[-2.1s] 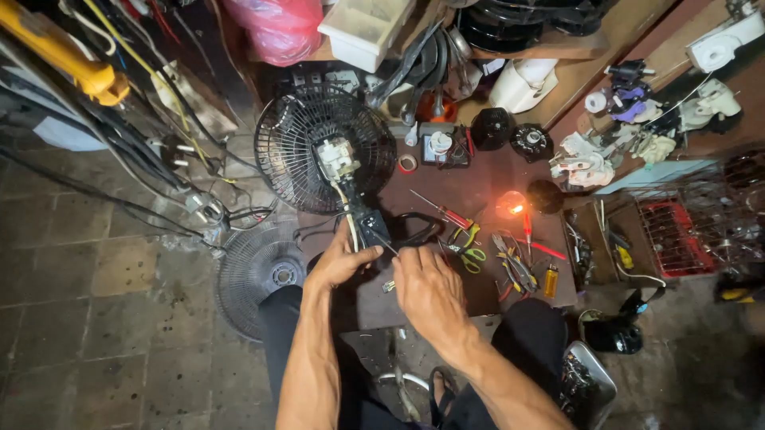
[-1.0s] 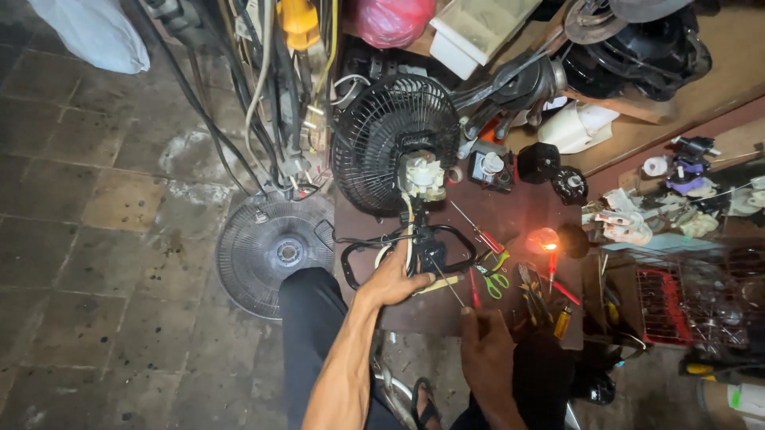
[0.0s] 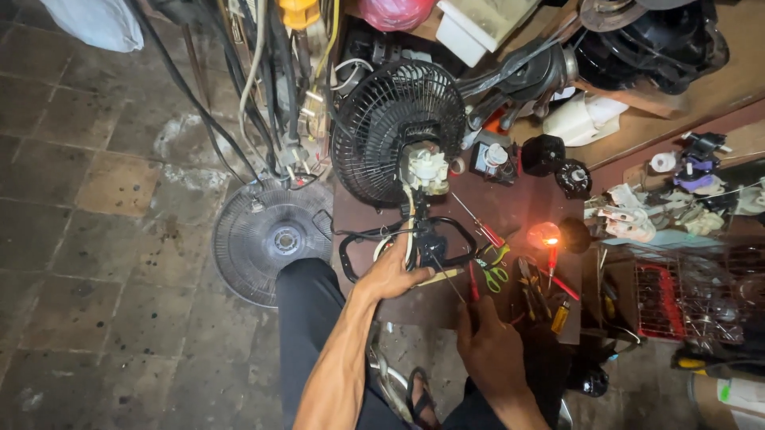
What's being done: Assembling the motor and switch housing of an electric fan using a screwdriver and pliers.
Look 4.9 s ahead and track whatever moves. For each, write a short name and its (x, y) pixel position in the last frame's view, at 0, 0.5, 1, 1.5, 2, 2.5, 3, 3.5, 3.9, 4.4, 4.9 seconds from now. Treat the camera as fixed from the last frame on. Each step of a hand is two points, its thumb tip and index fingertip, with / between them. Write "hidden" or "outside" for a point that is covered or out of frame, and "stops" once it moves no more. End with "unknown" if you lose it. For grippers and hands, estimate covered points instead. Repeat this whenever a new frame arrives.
thin metal rod tool: (452, 284) (455, 281) (449, 281) (449, 277) (450, 275) (448, 275) stops
right hand: (462, 315)/(470, 312) (468, 307)/(469, 310) (457, 307)/(469, 307) (467, 295)/(465, 320) (466, 293)/(456, 310) (453, 293)/(466, 303) (464, 284)/(456, 302) (456, 295)/(467, 310) (465, 282)/(456, 299) (451, 292)/(465, 303) (456, 280)/(457, 295)

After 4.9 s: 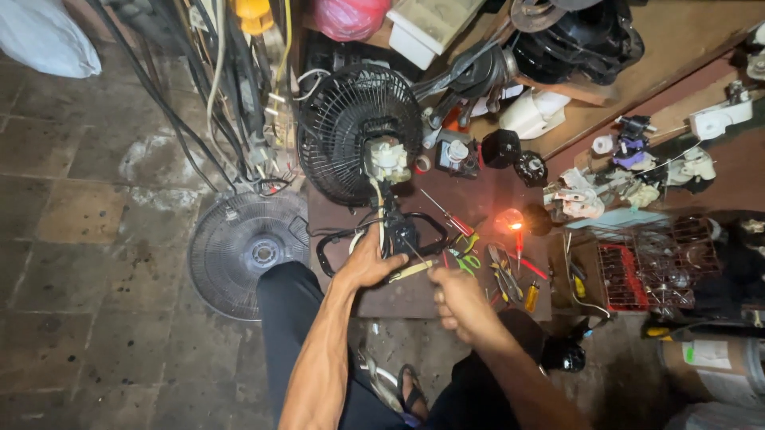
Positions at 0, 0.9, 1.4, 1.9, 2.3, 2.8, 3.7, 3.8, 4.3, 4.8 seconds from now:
black electric fan with exposed motor: (379, 168) (379, 166) (380, 165) (380, 166) (377, 164) (377, 163) (375, 160) (371, 159) stops
thin metal rod tool: (422, 259) (424, 257) (423, 259) (432, 261) (431, 258) (434, 256) (439, 251) (447, 254) (474, 197) (460, 194)
left hand: (405, 263)/(386, 220) (408, 263)/(387, 218) (408, 264)/(386, 214) (403, 259)/(397, 228) (401, 257)/(395, 228) (401, 257)/(395, 229) (401, 253)/(393, 222) (401, 251)/(392, 216) (411, 253)/(381, 211) (402, 246)/(389, 213)
right hand: (434, 266)/(436, 281) (433, 269)/(431, 279) (437, 276)/(430, 291) (439, 287)/(447, 282) (441, 268)/(443, 299) (443, 275)/(454, 289) (440, 270)/(452, 284) (452, 271)/(465, 293) (488, 223)/(486, 226) (465, 205)/(467, 201)

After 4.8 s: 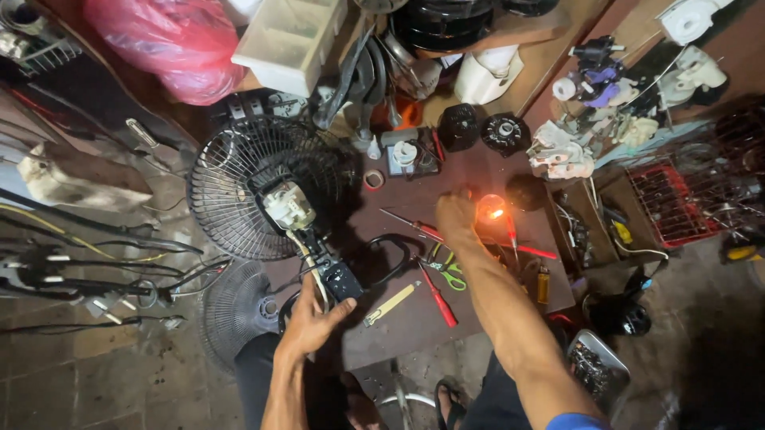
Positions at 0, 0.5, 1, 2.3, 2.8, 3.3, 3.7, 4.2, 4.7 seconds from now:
black electric fan with exposed motor: (286, 213) (275, 217) (251, 224) (291, 212) (294, 210) (289, 206) (287, 205) (287, 204) (285, 199)
left hand: (350, 305)/(331, 268) (345, 319)/(329, 288) (324, 330)/(303, 293) (356, 307)/(340, 274) (358, 307)/(340, 271) (361, 305)/(334, 259) (351, 297)/(328, 256) (347, 296)/(327, 258) (348, 289)/(328, 256)
right hand: (448, 207)/(450, 200) (479, 248)/(495, 245) (491, 227)/(537, 206) (454, 228)/(457, 217) (434, 242)/(436, 240) (397, 257)/(399, 247) (359, 305)/(357, 296) (369, 300)/(369, 284) (425, 229)/(420, 213)

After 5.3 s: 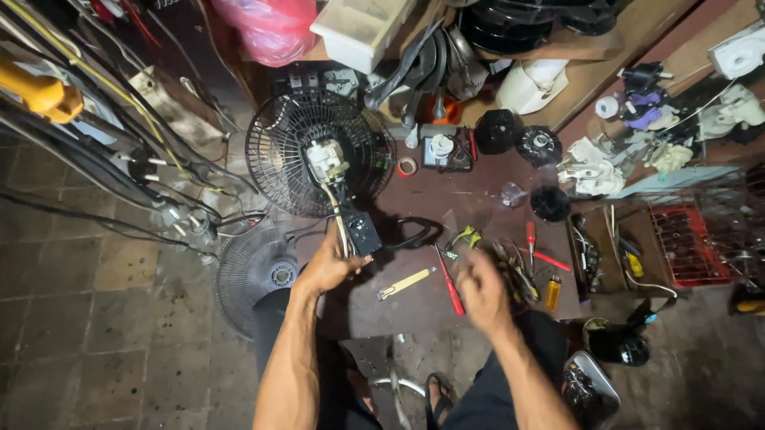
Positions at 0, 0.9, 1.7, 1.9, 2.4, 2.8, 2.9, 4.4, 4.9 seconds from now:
red-handled screwdriver with long shaft: (461, 260) (403, 297) (406, 300) (405, 299) (422, 272) (429, 283) stops
left hand: (371, 260)/(356, 230) (367, 263)/(356, 229) (378, 274)/(360, 232) (377, 272)/(359, 229) (376, 275)/(361, 226) (378, 263)/(361, 223) (378, 262)/(361, 223) (373, 267)/(359, 226) (375, 268)/(360, 229)
right hand: (460, 274)/(460, 255) (409, 308)/(397, 290) (409, 313)/(402, 297) (409, 313)/(402, 297) (421, 287)/(424, 283) (397, 284)/(401, 281) (398, 284)/(402, 278) (364, 229)/(365, 224) (360, 232)/(362, 228)

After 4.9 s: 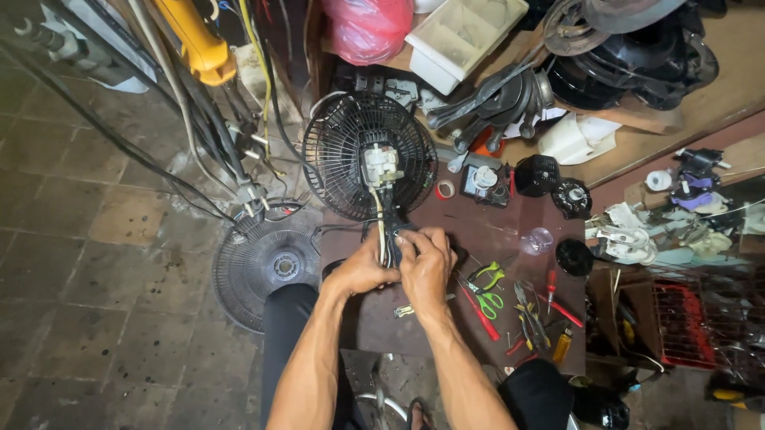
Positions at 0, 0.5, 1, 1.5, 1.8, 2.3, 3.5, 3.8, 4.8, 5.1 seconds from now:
black electric fan with exposed motor: (378, 176) (377, 176) (378, 180) (384, 183) (379, 186) (385, 189) (387, 196) (391, 198) (392, 203) (393, 206)
red-handled screwdriver with long shaft: (441, 303) (441, 303) (441, 303) (447, 312) (465, 327) (433, 309) (425, 307) (423, 312) (421, 319) (419, 324)
left hand: (401, 279)/(392, 237) (401, 280)/(391, 236) (410, 273)/(393, 239) (416, 271)/(399, 249) (423, 274)/(399, 249) (419, 283)/(399, 249) (422, 294)/(403, 253) (422, 297)/(403, 252) (411, 284)/(403, 269) (416, 285)/(405, 267)
right hand: (398, 240)/(400, 237) (397, 240)/(409, 237) (455, 262)/(459, 258) (445, 325)/(448, 308) (469, 326)/(465, 316) (430, 328)/(427, 302) (420, 330)/(436, 308) (421, 320)/(426, 327) (411, 327)/(428, 330) (426, 316)/(417, 336)

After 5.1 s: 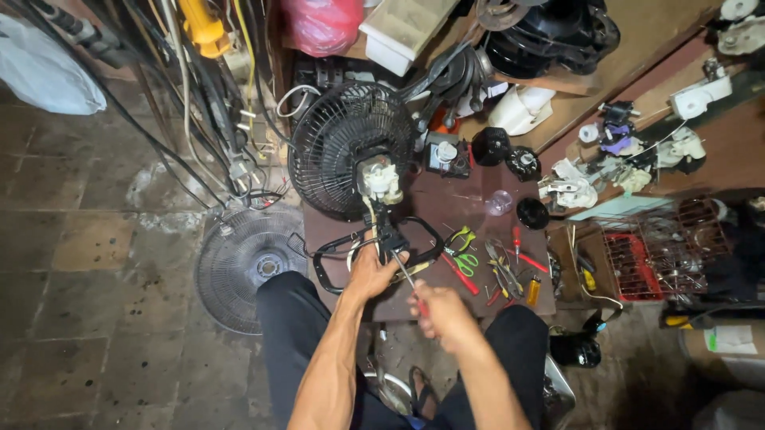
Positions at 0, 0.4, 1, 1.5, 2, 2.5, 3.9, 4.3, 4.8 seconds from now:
right hand: (420, 282)/(414, 302) (419, 291)/(420, 305) (422, 282)/(415, 297) (422, 279)/(418, 294) (426, 279)/(416, 297) (418, 278)/(412, 298) (414, 298)/(425, 305) (408, 299)/(419, 300) (410, 289)/(414, 301)

